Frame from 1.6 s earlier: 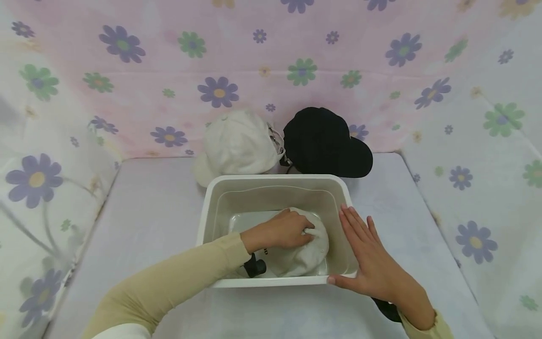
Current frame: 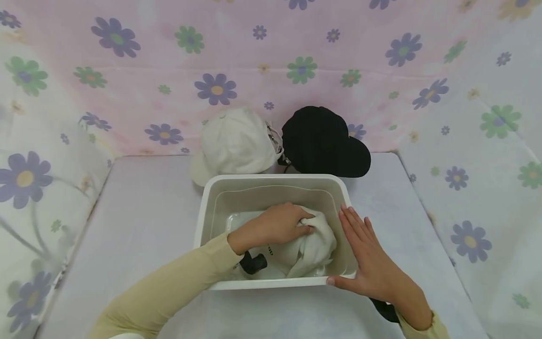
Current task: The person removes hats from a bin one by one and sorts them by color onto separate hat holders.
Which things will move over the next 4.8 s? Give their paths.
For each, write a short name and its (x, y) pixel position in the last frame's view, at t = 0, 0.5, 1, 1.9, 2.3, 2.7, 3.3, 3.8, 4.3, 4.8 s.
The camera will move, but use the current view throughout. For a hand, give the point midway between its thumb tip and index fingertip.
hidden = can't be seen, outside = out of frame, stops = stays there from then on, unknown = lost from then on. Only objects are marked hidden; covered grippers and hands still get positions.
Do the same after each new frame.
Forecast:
white baseball cap with black lettering: (298, 246) (298, 241) (294, 209) (227, 123) (231, 136) (212, 116) (232, 141) (224, 110) (244, 148) (241, 149)
left hand: (311, 226) (311, 210) (297, 157) (215, 75) (219, 97) (192, 69) (219, 96) (209, 66) (248, 109) (246, 109)

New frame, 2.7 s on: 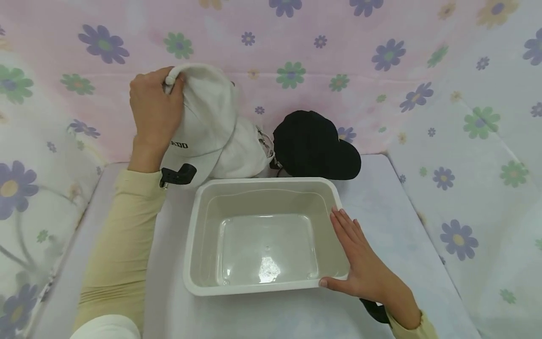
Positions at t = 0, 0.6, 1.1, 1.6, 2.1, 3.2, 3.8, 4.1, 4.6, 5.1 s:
white baseball cap with black lettering: (201, 121) (222, 146) (212, 114) (234, 152) (231, 153) (221, 151) (218, 150) (217, 149) (217, 145) (220, 129)
left hand: (182, 75) (209, 101) (198, 72) (239, 114) (237, 114) (153, 158) (174, 172) (175, 174) (167, 160) (164, 139)
right hand: (319, 246) (319, 246) (319, 246) (319, 246) (319, 246) (291, 203) (244, 113) (241, 109) (243, 109) (251, 104)

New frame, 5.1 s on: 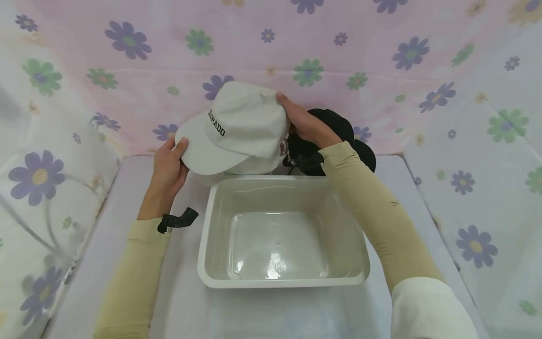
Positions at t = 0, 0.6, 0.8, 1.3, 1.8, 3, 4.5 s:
white baseball cap with black lettering: (237, 126) (234, 120) (233, 120) (235, 132) (235, 137) (237, 142) hidden
left hand: (182, 134) (175, 129) (178, 132) (187, 144) (195, 154) (197, 158) unknown
right hand: (268, 101) (268, 92) (265, 98) (256, 123) (255, 133) (256, 141) unknown

